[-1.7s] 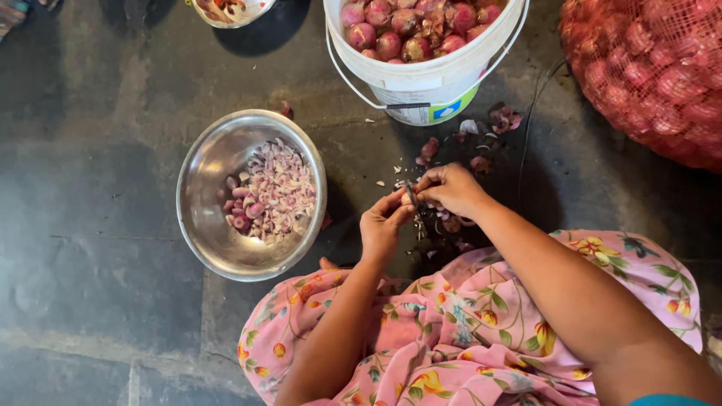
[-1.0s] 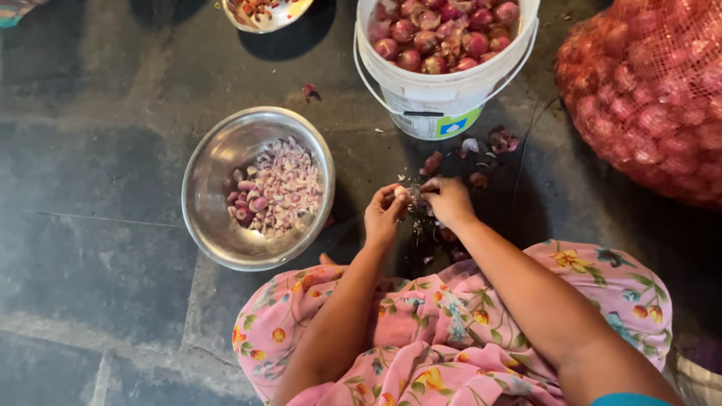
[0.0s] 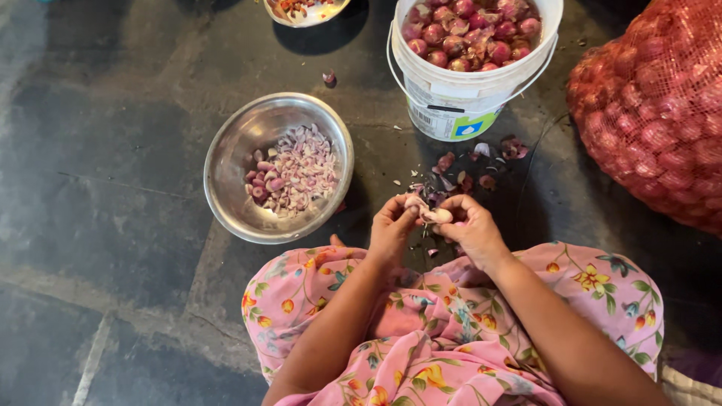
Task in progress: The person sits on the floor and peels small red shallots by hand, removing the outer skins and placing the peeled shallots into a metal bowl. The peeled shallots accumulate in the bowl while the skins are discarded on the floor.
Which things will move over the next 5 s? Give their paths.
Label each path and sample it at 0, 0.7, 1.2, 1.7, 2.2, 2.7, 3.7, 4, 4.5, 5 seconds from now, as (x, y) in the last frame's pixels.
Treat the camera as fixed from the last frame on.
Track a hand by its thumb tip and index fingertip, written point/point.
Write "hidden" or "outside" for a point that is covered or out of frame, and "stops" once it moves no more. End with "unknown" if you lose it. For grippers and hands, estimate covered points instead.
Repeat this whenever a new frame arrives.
small pale shallot: (441, 215) (443, 216) (455, 208) (441, 201) (436, 197) (426, 198) (342, 172) (267, 169) (267, 177) (267, 177)
left hand: (414, 207)/(417, 200) (440, 216)/(438, 196) (431, 196)/(427, 185) (441, 208)/(442, 194) (436, 203)/(433, 187) (427, 198)/(424, 192) (329, 154)/(331, 152) (275, 155)/(252, 161) (326, 142)/(316, 130) (400, 274)/(437, 248)
right hand: (435, 226)/(440, 210) (442, 230)/(439, 208) (452, 217)/(453, 205) (447, 207)/(445, 197) (443, 202)/(441, 193) (434, 200)/(437, 195) (489, 70)/(486, 57) (464, 62)/(455, 39) (485, 47)/(474, 33) (502, 6)/outside

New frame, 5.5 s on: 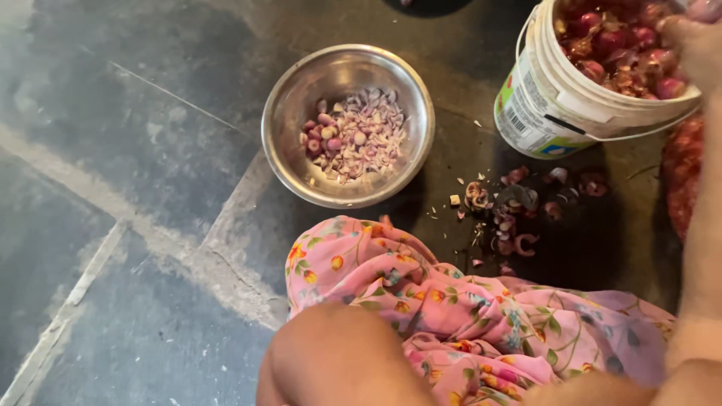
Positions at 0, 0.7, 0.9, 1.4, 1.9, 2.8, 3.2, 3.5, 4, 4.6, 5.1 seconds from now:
round pink-red shallot: (702, 9) (568, 216) (521, 218) (501, 231) (482, 212) (469, 211) (465, 210) (464, 199) (466, 226) (457, 195) (475, 211)
left hand: (550, 350)/(635, 330) (495, 245)/(491, 240) (475, 211)/(484, 220) (488, 234)/(482, 223) (478, 228)/(479, 200) (476, 223)/(470, 203) (466, 220)/(466, 200) (464, 213)/(467, 192) (468, 239)/(470, 220) (456, 196)/(456, 188) (469, 221)/(467, 207)
right hand: (630, 52)/(648, 26) (581, 199)/(593, 196) (516, 222)/(520, 212) (490, 246)/(505, 219) (490, 229)/(499, 210) (477, 225)/(477, 209) (473, 221)/(478, 204) (470, 214)/(478, 202) (486, 240)/(484, 231) (466, 244)/(469, 239) (480, 224)/(479, 213)

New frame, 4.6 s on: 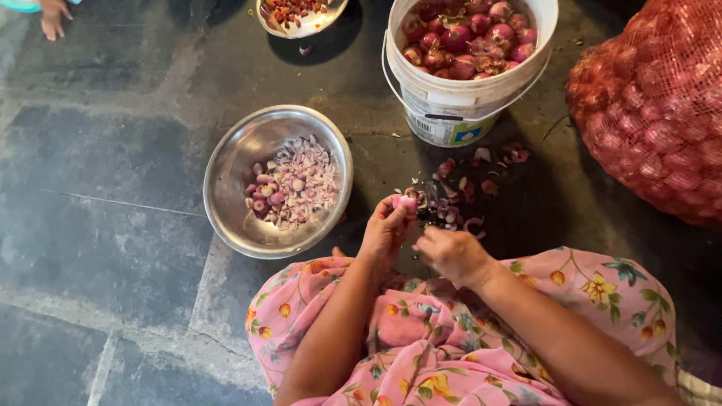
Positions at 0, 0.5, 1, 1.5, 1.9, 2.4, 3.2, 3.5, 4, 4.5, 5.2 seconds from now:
round pink-red shallot: (404, 204) (425, 212) (426, 208) (421, 210) (418, 206) (417, 203) (428, 241) (417, 231) (414, 224) (424, 228) (435, 239)
small orange-pink shallot: hidden hidden (407, 223) (408, 224) (403, 222) (405, 229) (409, 242) hidden hidden hidden (413, 237)
left hand: (402, 205)/(401, 198) (423, 224)/(419, 211) (427, 221)/(422, 201) (427, 222)/(417, 205) (420, 218)/(412, 202) (416, 213)/(411, 201) (428, 248)/(428, 228) (416, 230)/(417, 219) (406, 212)/(417, 220) (411, 220)/(433, 211) (432, 251)/(435, 230)
right hand: (426, 246)/(425, 240) (433, 223)/(430, 213) (441, 211)/(435, 203) (436, 210)/(430, 207) (433, 209)/(430, 206) (430, 207)/(427, 204) (438, 251)/(446, 237) (434, 244)/(436, 234) (438, 251)/(435, 246) (454, 239)/(450, 225) (458, 222)/(466, 219)

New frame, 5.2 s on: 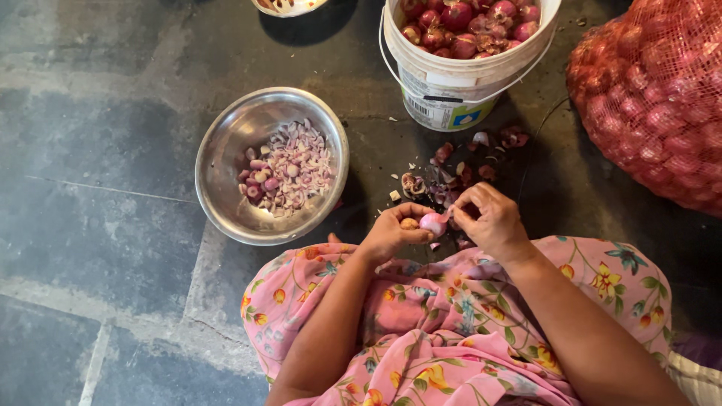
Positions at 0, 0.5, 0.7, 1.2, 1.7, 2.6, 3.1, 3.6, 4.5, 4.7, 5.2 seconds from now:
round pink-red shallot: (432, 224) (428, 223) (358, 171) (285, 187) stops
small orange-pink shallot: (410, 223) (406, 219) (407, 212) (410, 195) (429, 198) (421, 196) (413, 191) (407, 198) (424, 194) (425, 195) (417, 196)
left hand: (429, 237)/(432, 216) (426, 231)/(427, 212) (359, 179)/(352, 172) (414, 204)/(414, 177) (429, 209)/(427, 188) (422, 202)/(417, 185) (418, 195)/(416, 178) (404, 199)/(405, 192) (427, 205)/(422, 183) (428, 206)/(422, 183) (420, 205)/(415, 186)
right hand: (455, 207)/(464, 204) (481, 186)/(485, 180) (486, 181)/(491, 161) (460, 196)/(460, 182) (433, 209)/(438, 192) (431, 204)/(429, 191) (423, 196)/(430, 186) (421, 236)/(429, 231) (437, 196)/(434, 189) (438, 196)/(435, 186) (428, 198)/(425, 191)

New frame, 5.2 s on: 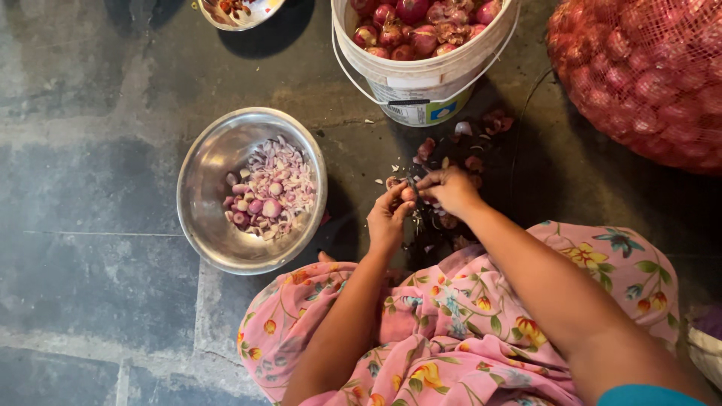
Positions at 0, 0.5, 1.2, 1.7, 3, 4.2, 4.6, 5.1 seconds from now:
small orange-pink shallot: (408, 194) (406, 190) (423, 206) (416, 206) (436, 227) stops
left hand: (412, 204)/(405, 185) (409, 192)/(406, 183) (426, 210)/(419, 199) (414, 198)/(420, 194) (440, 237)/(435, 201) (441, 232)/(424, 207) (448, 238)/(430, 219) (443, 233)/(428, 223)
right hand: (420, 193)/(416, 187) (416, 185)/(414, 182) (434, 215)/(435, 202) (442, 218)/(444, 218) (474, 184)/(481, 176) (446, 227)/(442, 215) (453, 228)/(450, 214) (447, 213)/(454, 210)

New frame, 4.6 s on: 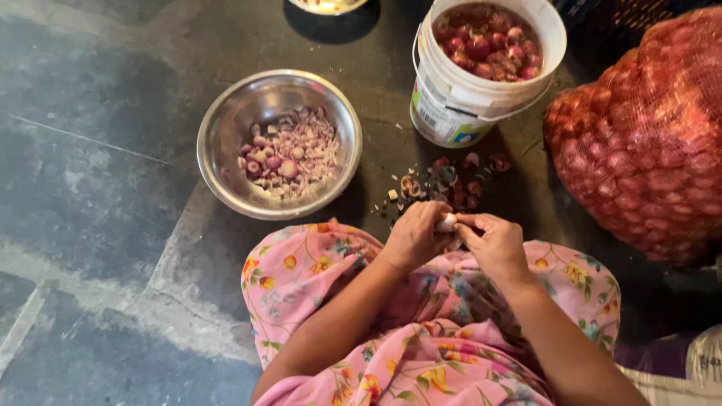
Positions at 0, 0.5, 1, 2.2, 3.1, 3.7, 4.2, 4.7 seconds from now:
small orange-pink shallot: (447, 222) (444, 219) (445, 212) (275, 144) (280, 179) stops
left hand: (454, 232)/(448, 209) (449, 228)/(441, 214) (443, 227)/(437, 216) (278, 151)/(273, 149) (341, 164)/(332, 152) (346, 168)/(341, 157) (356, 170)/(351, 159) (376, 151)/(369, 145)
right hand: (458, 226)/(457, 215) (453, 215)/(458, 215) (448, 218)/(459, 215) (508, 189)/(505, 171) (573, 32)/(569, 12) (482, 100)/(478, 77) (471, 74)/(482, 62) (473, 73)/(485, 65)

